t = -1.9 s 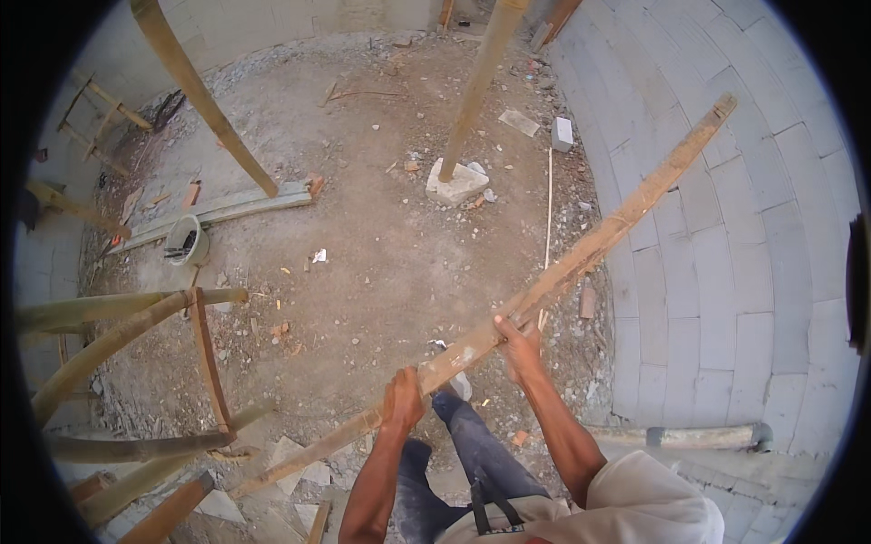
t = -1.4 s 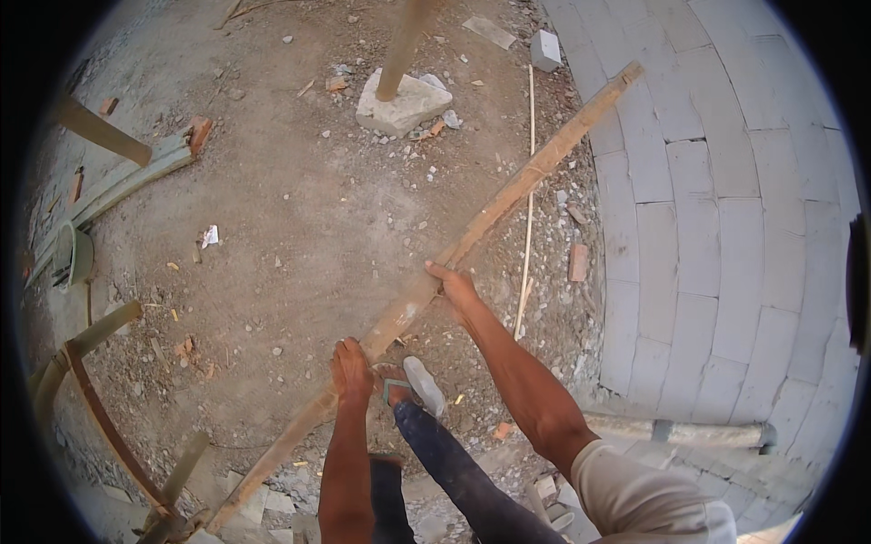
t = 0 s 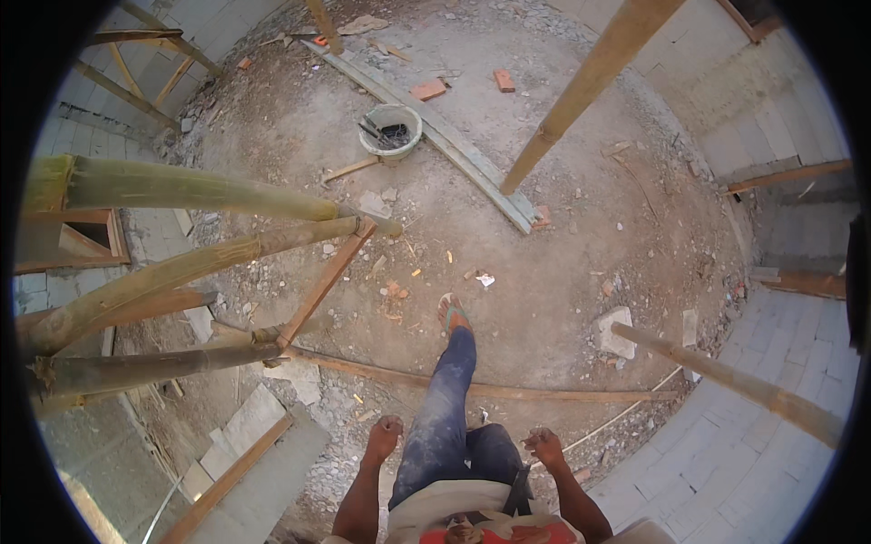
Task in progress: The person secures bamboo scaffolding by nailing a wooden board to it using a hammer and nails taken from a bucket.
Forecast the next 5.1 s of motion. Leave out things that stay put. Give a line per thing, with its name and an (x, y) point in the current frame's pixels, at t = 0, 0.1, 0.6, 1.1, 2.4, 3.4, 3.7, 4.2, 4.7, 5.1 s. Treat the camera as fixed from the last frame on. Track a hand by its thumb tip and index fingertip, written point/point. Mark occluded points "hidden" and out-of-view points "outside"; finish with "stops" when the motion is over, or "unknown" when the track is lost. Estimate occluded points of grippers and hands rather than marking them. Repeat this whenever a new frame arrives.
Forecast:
small bunch of nails: hidden hidden hidden hidden (399, 131) hidden hidden hidden (420, 154) (411, 189)
dark metal chisel: (372, 131) (372, 131) (372, 131) (372, 131) (372, 131) (372, 131) (390, 136) (393, 151) (422, 138) (422, 138)
left hand: (400, 425)/(400, 425) (386, 375)/(381, 369) (342, 280)/(339, 275) (505, 175)/(509, 175) (498, 152)/(501, 145) (505, 150)/(508, 148) (507, 151)/(510, 150) (466, 165)/(463, 164) (417, 148)/(428, 152) (426, 207)/(436, 210)
right hand: (531, 437)/(531, 434) (534, 416)/(534, 411) (517, 238)/(516, 236) (422, 141)/(425, 145) (404, 120)/(406, 121) (400, 143)/(405, 146) (404, 149)/(410, 149) (392, 150)/(395, 152) (422, 153)/(423, 151) (422, 178)/(419, 182)

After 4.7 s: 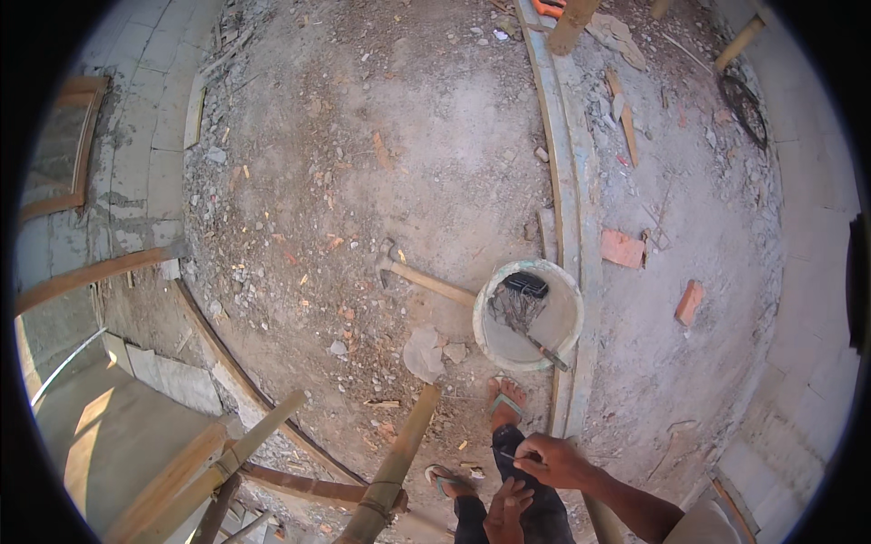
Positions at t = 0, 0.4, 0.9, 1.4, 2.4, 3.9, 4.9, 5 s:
claw hammer with wooden handle: (425, 280) (425, 280) (412, 271) (412, 365) outside outside (114, 430) (119, 422)
small bunch of nails: (517, 458) (467, 477) hidden hidden hidden hidden hidden hidden
left hand: (517, 492)/(524, 488) (465, 504)/(473, 500) outside (417, 508)/(414, 500) outside outside (125, 461)/(129, 461) (120, 446)/(123, 444)
right hand: (519, 464)/(523, 456) (491, 479)/(483, 473) (449, 289)/(452, 280) (424, 382)/(434, 379) outside outside (127, 418)/(134, 429) (129, 399)/(134, 413)

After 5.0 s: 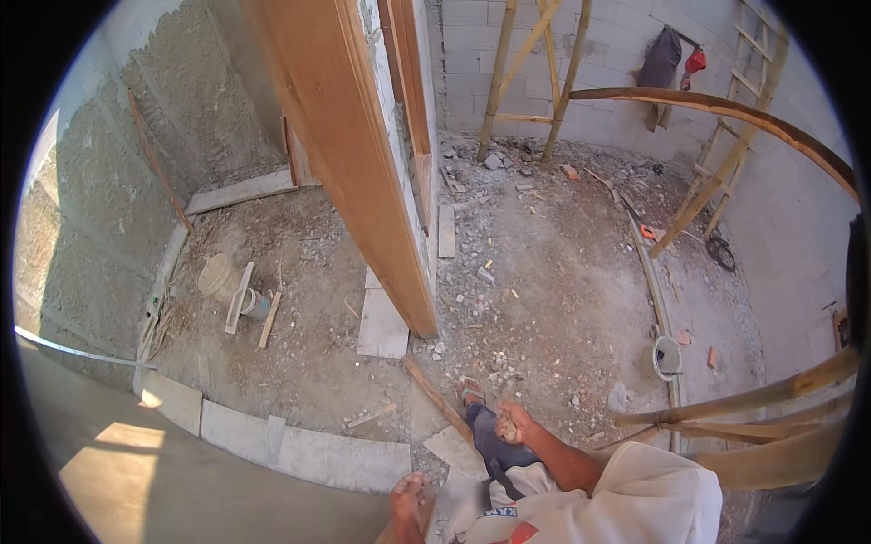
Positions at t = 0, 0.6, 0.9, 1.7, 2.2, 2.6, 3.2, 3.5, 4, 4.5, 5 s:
long wooden board: (449, 412) (449, 412) (449, 412) (449, 412) (449, 412) (479, 438) (470, 430) stops
claw hammer with wooden handle: (506, 412) (511, 388) (467, 446) (427, 470) (451, 438) (446, 410) (431, 395) stops
small bunch of nails: hidden hidden (326, 365) (363, 391) (395, 361) (411, 360) stops
left hand: (418, 472)/(420, 471) (367, 360)/(370, 365) (341, 358)/(339, 364) (367, 384)/(368, 389) (398, 362)/(394, 362) (417, 361)/(411, 361) (411, 354)/(414, 352) (412, 352)/(415, 351) (417, 352)/(417, 352) (419, 357)/(421, 355) (420, 359)/(421, 360)
right hand: (497, 403)/(501, 414) (499, 390)/(498, 400) (435, 455)/(434, 462) (407, 473)/(401, 480) (430, 441)/(432, 447) (429, 416)/(429, 421) (427, 404)/(422, 412) stops

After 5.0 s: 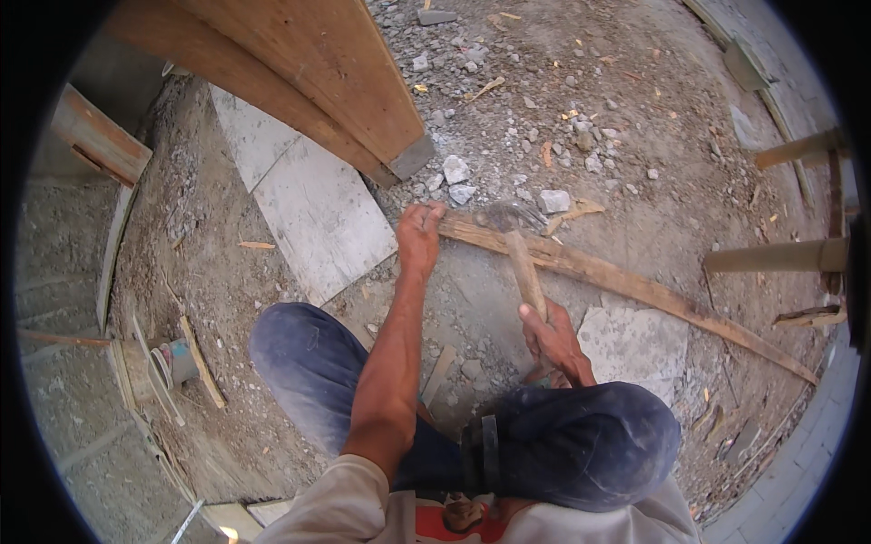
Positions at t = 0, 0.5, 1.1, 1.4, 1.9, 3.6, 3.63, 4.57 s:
long wooden board: (646, 291) (646, 291) (646, 291) (655, 293) (657, 295) (660, 294) (654, 298) (694, 304)
claw hammer with wooden handle: (524, 265) (499, 240) (489, 233) (556, 212) (579, 219) (500, 242) (494, 244) (628, 313)
left hand: (439, 209)/(441, 210) (437, 218)/(443, 211) (446, 214)/(445, 212) (503, 261)/(503, 253) (534, 234)/(533, 229) (539, 233)/(537, 228) (539, 237)/(537, 231) (526, 224)/(528, 221)
right hand: (522, 306)/(521, 314) (507, 276)/(510, 264) (512, 265)/(530, 266) (551, 272)/(551, 260) (564, 267)/(541, 266) (514, 266)/(539, 277) (514, 262)/(539, 276) (606, 337)/(607, 346)

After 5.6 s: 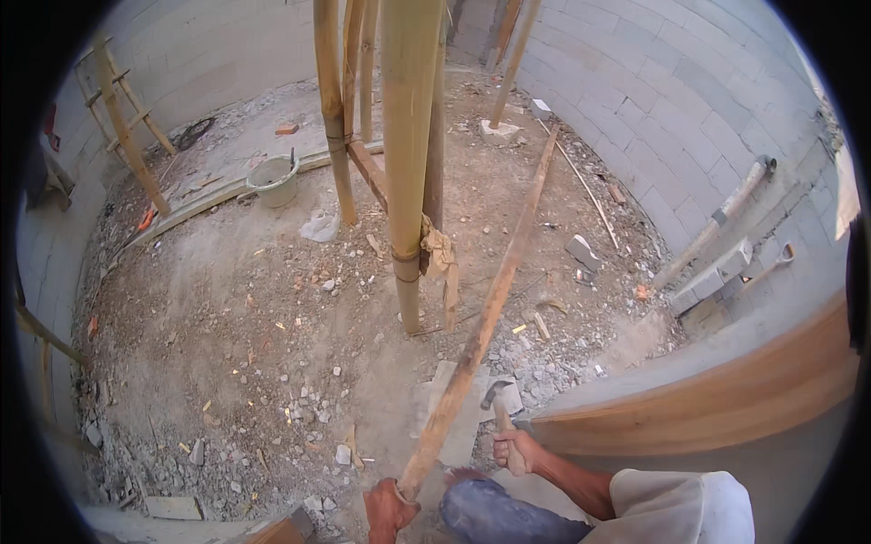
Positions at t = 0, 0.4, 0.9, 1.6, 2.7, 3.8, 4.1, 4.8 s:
long wooden board: (499, 292) (556, 300) (566, 421) (550, 485) (583, 481) (649, 20) outside (641, 18)
claw hammer with wooden handle: (504, 422) (568, 414) (582, 311) (589, 351) hidden hidden hidden outside
left hand: (412, 503)/(394, 490) outside unknown
right hand: (492, 439)/(502, 442) (551, 387)/(531, 398) (564, 296)/(541, 309) (581, 333)/(553, 347) (564, 239)/(552, 254) unknown

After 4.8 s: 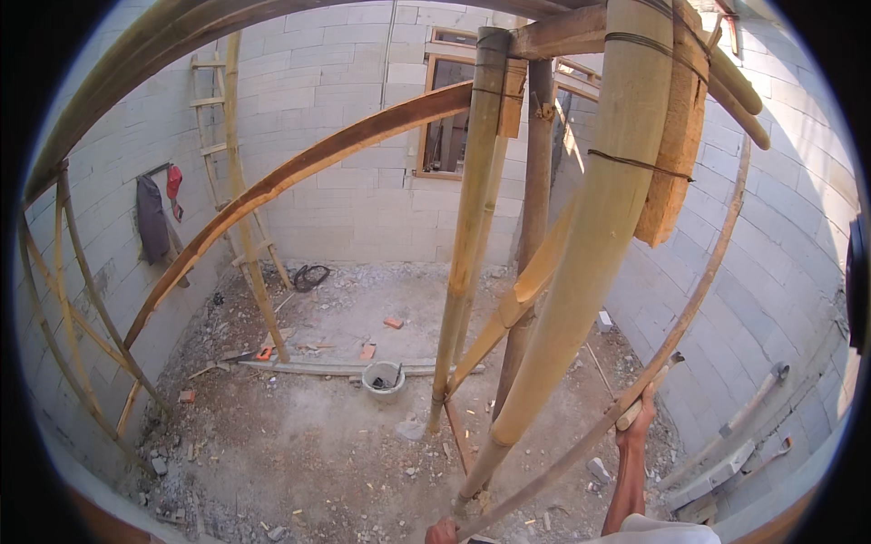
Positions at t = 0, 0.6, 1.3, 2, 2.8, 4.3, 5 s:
long wooden board: (599, 432) (532, 475) (364, 475) (414, 498) (342, 508) (457, 428) (386, 259)
claw hammer with wooden handle: (642, 400) (624, 411) (483, 482) (504, 484) (529, 517) (410, 468) (279, 366)
left hand: (457, 526)/(452, 522) (373, 505)/(377, 517) (228, 469)/(238, 468) (387, 480)/(384, 489) (306, 486)/(304, 495) (179, 381)/(182, 395) (179, 360)/(183, 372)
right hand: (653, 383)/(629, 389) (635, 420)/(612, 407) (457, 479)/(501, 446) (446, 517)/(476, 486) (540, 496)/(530, 481) (324, 463)/(348, 443) (155, 375)/(178, 329)

